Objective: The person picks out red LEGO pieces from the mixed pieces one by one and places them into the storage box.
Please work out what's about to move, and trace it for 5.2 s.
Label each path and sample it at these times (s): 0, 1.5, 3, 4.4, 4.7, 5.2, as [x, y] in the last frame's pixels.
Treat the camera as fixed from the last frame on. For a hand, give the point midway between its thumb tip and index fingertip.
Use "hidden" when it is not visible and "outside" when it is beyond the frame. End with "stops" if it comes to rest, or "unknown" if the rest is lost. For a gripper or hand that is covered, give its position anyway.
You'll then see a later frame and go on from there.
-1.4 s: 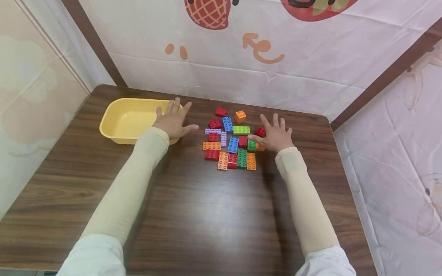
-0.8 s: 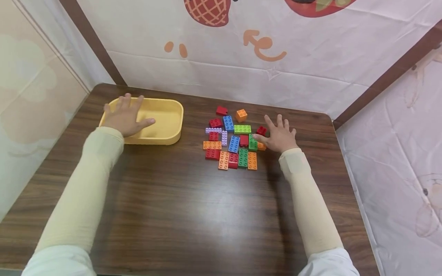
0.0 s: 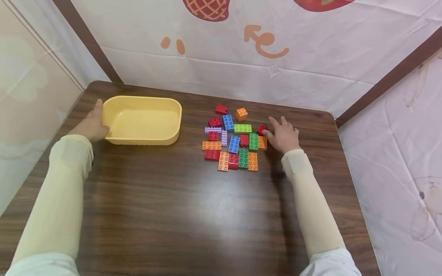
yellow plastic storage box: [142, 120] [144, 122] [161, 136] [160, 139] stops
small square red LEGO brick: [262, 130] [262, 130] [258, 117] [201, 112] [179, 113] [151, 122]
left hand: [94, 113] [106, 105] [124, 118] [122, 120] stops
right hand: [258, 124] [252, 130] [247, 118] [188, 114] [166, 114] [140, 123]

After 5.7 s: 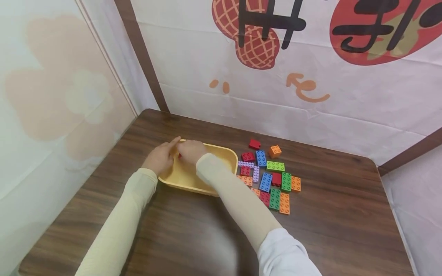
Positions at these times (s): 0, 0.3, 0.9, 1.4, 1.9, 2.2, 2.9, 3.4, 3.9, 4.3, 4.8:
small square red LEGO brick: [245, 171] [245, 171] [245, 171] [245, 171] [245, 171] [245, 171] [245, 171] [248, 168] [252, 158] [245, 151] [228, 149]
right hand: [171, 154] [170, 154] [173, 153] [185, 148] [211, 145] [229, 150] [235, 169] [235, 166] [239, 158] [232, 151] [216, 150]

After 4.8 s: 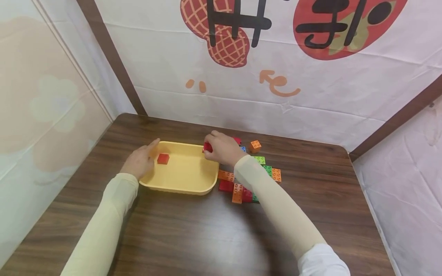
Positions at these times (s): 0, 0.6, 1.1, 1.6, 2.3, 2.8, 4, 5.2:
small square red LEGO brick: [208, 147] [181, 150] [163, 161] [159, 168] [158, 168] hidden hidden [162, 168]
right hand: [196, 149] [171, 153] [155, 163] [152, 169] [150, 166] [149, 161] [150, 161] [186, 146]

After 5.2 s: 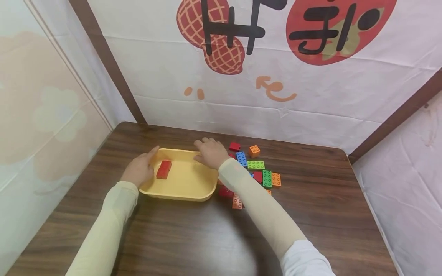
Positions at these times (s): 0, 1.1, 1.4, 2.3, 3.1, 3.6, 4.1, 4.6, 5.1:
red LEGO brick with rounded end: [231, 156] [226, 159] [226, 159] [226, 156] [213, 149] [190, 155] [178, 161] [172, 166] [172, 170]
right hand: [186, 152] [217, 159] [216, 158] [215, 155] [202, 150] [180, 157] [168, 161] [160, 164] [163, 168]

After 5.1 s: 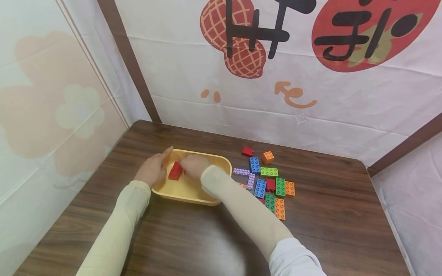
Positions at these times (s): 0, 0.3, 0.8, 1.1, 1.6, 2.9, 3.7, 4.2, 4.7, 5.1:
right hand: [176, 169] [177, 169] [176, 169] [175, 168] [180, 161] [240, 170] [250, 205] [254, 207] [252, 208] [253, 202]

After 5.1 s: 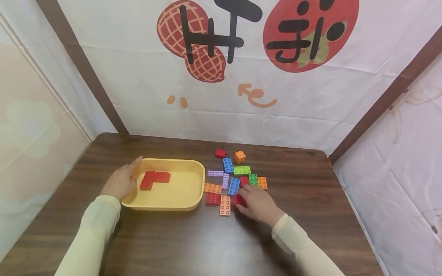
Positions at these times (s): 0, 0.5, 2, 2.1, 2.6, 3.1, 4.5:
rectangular red LEGO brick: [239, 201] [228, 181] [158, 177] [155, 177] [152, 182] [154, 183] [159, 183]
right hand: [227, 202] [216, 181] [148, 179] [147, 180] [145, 183] [145, 180] [164, 175]

